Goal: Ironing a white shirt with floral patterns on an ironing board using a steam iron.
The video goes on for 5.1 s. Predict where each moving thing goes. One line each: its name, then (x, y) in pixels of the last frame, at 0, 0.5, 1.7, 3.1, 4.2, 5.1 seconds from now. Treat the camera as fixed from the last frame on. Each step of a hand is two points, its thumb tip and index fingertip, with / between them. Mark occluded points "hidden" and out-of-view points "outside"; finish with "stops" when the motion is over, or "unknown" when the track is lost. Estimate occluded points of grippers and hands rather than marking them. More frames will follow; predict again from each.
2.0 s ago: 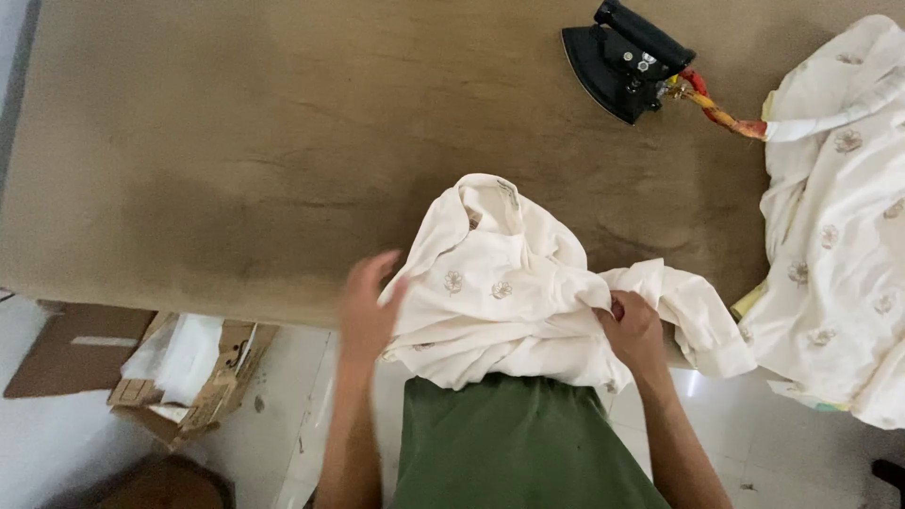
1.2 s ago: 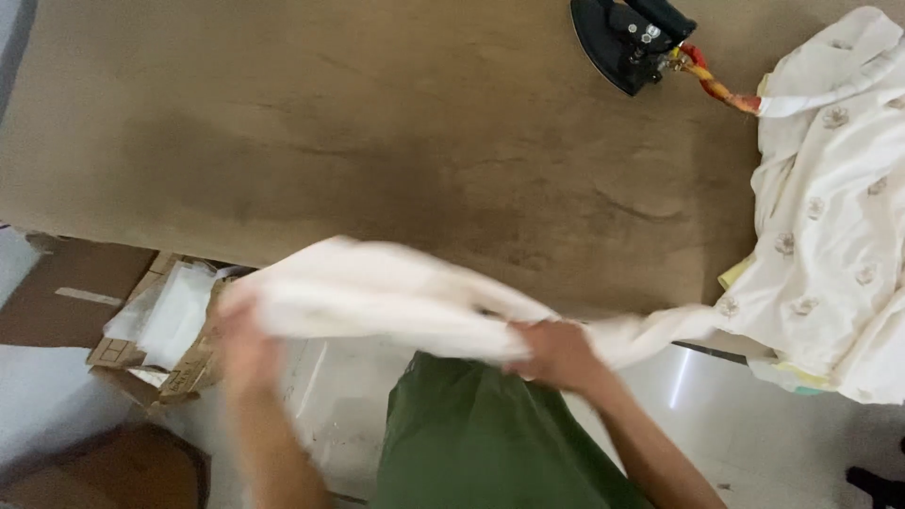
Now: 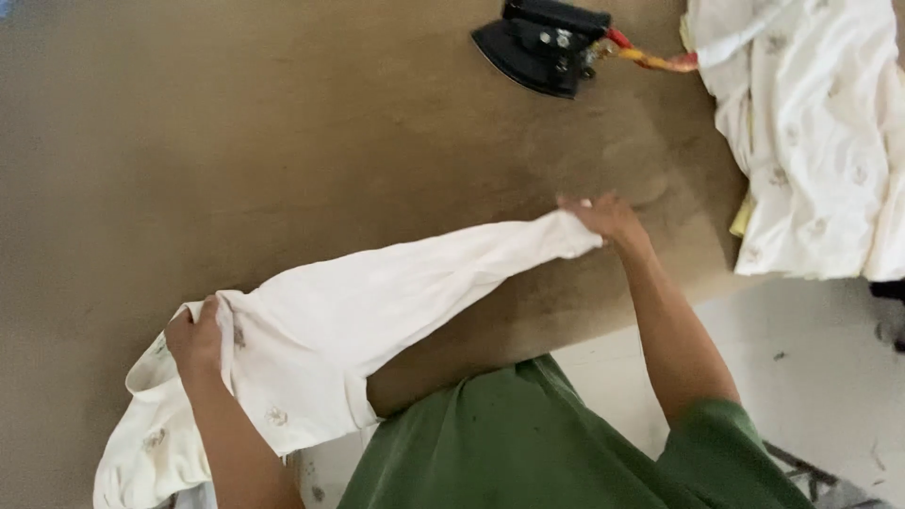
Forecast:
black steam iron: (540, 47) (540, 47) (540, 47) (609, 143) (533, 238) (479, 202)
left hand: (209, 298)/(209, 309) (191, 268)/(179, 283) (426, 251)/(392, 223) (569, 191)/(552, 153) (364, 362)/(362, 314) (221, 322)/(185, 317)
right hand: (566, 195)/(607, 202) (588, 173)/(598, 172) (580, 149)/(593, 162) (606, 106)/(628, 129) (508, 265)/(518, 235) (432, 194)/(466, 180)

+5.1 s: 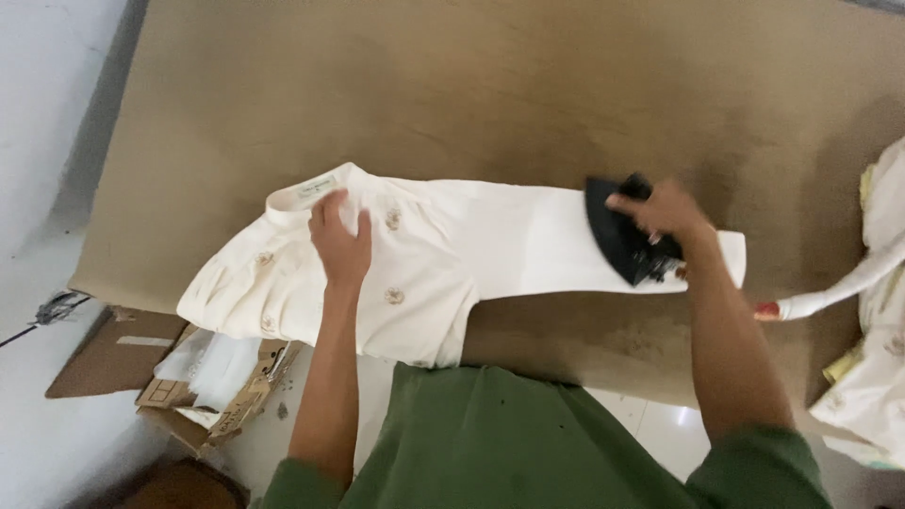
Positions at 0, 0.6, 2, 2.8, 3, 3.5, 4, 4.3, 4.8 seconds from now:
white floral shirt: (389, 269) (407, 269) (381, 260) (474, 275) (467, 269) (731, 345) (784, 357) (649, 302) (659, 271)
black steam iron: (629, 230) (503, 192) (702, 260) (646, 80) stops
left hand: (366, 213)/(347, 193) (373, 185)/(366, 176) (311, 209)/(271, 194) (586, 228)/(571, 212) (583, 281)/(575, 258) (449, 382)/(453, 372) (333, 307)/(341, 287) (292, 252)/(284, 237) (272, 236)/(264, 264)
right hand: (600, 203)/(628, 207) (469, 171)/(511, 171) (683, 216)/(714, 251) (605, 150)/(609, 152) (580, 232)/(574, 246) outside (802, 194)/(801, 210) (664, 183)/(666, 199) (648, 173)/(671, 172)

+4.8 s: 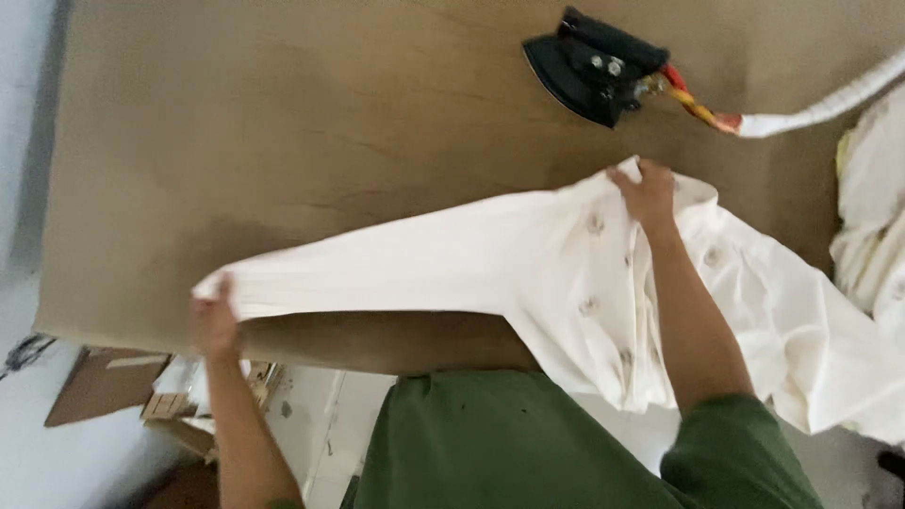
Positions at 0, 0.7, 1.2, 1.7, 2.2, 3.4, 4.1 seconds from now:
white floral shirt: (622, 283) (633, 299) (615, 276) (591, 286) (583, 285) (589, 301) (589, 301)
black steam iron: (594, 68) (594, 68) (584, 80) (545, 175) (425, 308) (254, 300) (411, 227)
left hand: (226, 275)/(225, 301) (231, 273)/(215, 285) (243, 276)/(227, 295) (239, 276)/(233, 276) (239, 306)/(218, 277) (160, 246)/(191, 239) (263, 285)/(253, 258)
right hand: (611, 178)/(636, 174) (551, 199)/(571, 200) (573, 50)/(588, 57) (528, 172)/(567, 167) (403, 317)/(447, 308) (190, 303)/(215, 287) (365, 220)/(426, 200)

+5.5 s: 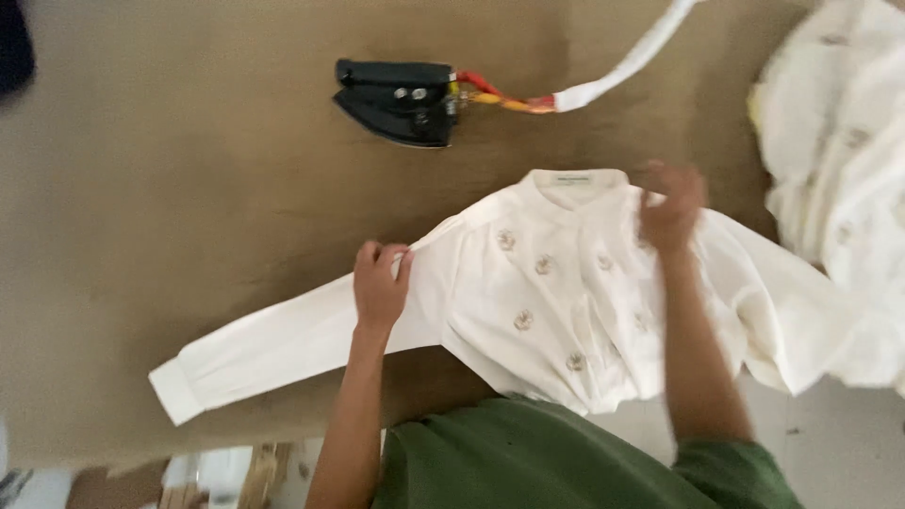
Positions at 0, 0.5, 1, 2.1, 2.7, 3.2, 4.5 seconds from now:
white floral shirt: (573, 290) (461, 412) outside (396, 330) (391, 328) (393, 321) (371, 302)
black steam iron: (399, 102) (399, 102) (399, 102) (399, 102) (399, 102) (399, 102) (390, 119)
left hand: (408, 257)/(405, 253) (192, 457)/(204, 444) outside (147, 359)/(91, 353) (224, 440)/(218, 438) (236, 393)/(225, 381) (313, 231)/(298, 225)
right hand: (635, 194)/(641, 166) (666, 363)/(705, 378) (660, 307)/(692, 316) (675, 289)/(692, 282) (600, 383)/(614, 390) (559, 325)/(585, 312) (341, 95)/(371, 78)

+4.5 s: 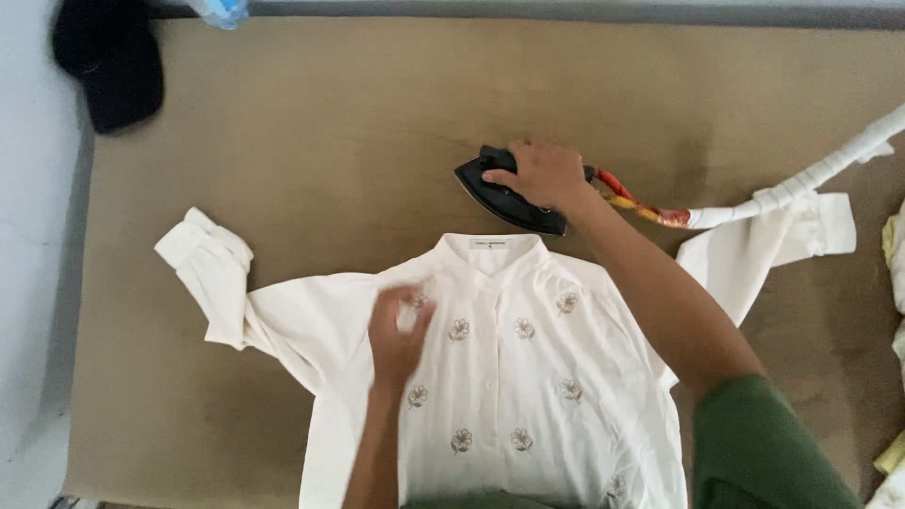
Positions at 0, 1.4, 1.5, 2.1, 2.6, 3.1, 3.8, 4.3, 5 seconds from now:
white floral shirt: (488, 389) (486, 390) (482, 395) (492, 375) (474, 410) (467, 392) (482, 378) (492, 384) (508, 391)
black steam iron: (516, 191) (559, 427) (549, 413) (517, 420) (500, 471) (431, 428) (410, 437) outside outside
left hand: (435, 302)/(419, 292) (502, 276)/(481, 274) (502, 275)/(492, 271) (507, 278)/(491, 270) (424, 258)/(408, 235) (434, 249)/(417, 252) (418, 240)/(408, 245) (462, 404)/(453, 385) (684, 325)/(680, 317)
right hand: (488, 170)/(515, 154) (537, 422)/(548, 415) (531, 407)/(552, 390) (478, 409)/(510, 389) (474, 432)/(501, 422) (444, 406)/(462, 387) (381, 440)/(413, 415) outside/(625, 471) (689, 469)/(704, 445)

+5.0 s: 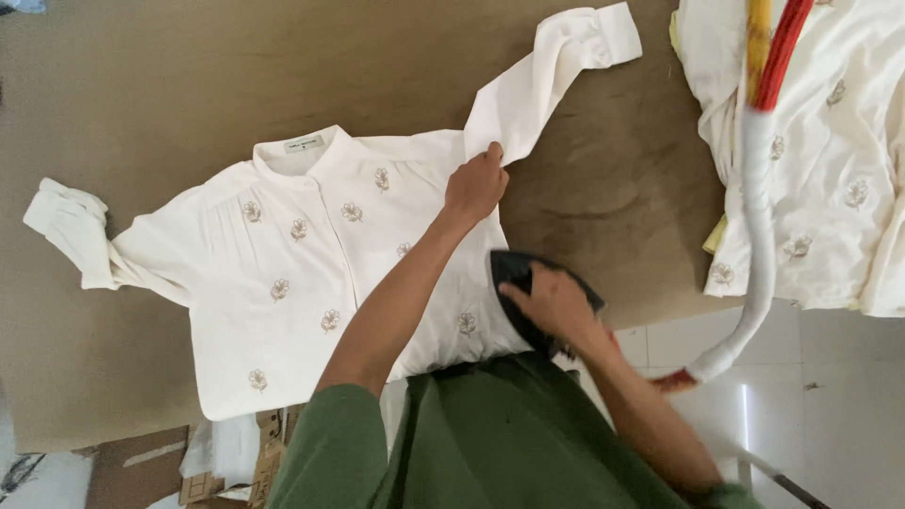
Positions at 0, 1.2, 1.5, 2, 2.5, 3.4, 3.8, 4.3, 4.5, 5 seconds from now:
white floral shirt: (346, 269) (345, 251) (335, 257) (344, 258) (328, 199) (343, 182) (305, 149) (318, 159) stops
black steam iron: (542, 301) (384, 211) (458, 282) (588, 196) stops
left hand: (497, 173)/(494, 167) (410, 123)/(396, 129) (381, 114)/(369, 110) (212, 188)/(189, 180) (190, 55)/(189, 68) (386, 255)/(366, 228) (419, 254)/(391, 226) (398, 259)/(371, 237) (397, 265)/(368, 242) (534, 249)/(520, 209)
right hand: (504, 291)/(534, 275) (358, 258)/(383, 243) (435, 293)/(468, 269) (442, 134)/(454, 103) (431, 10)/(440, 8) outside (503, 214)/(522, 200) (517, 250)/(534, 240) (525, 255)/(539, 248) (559, 211)/(581, 191)

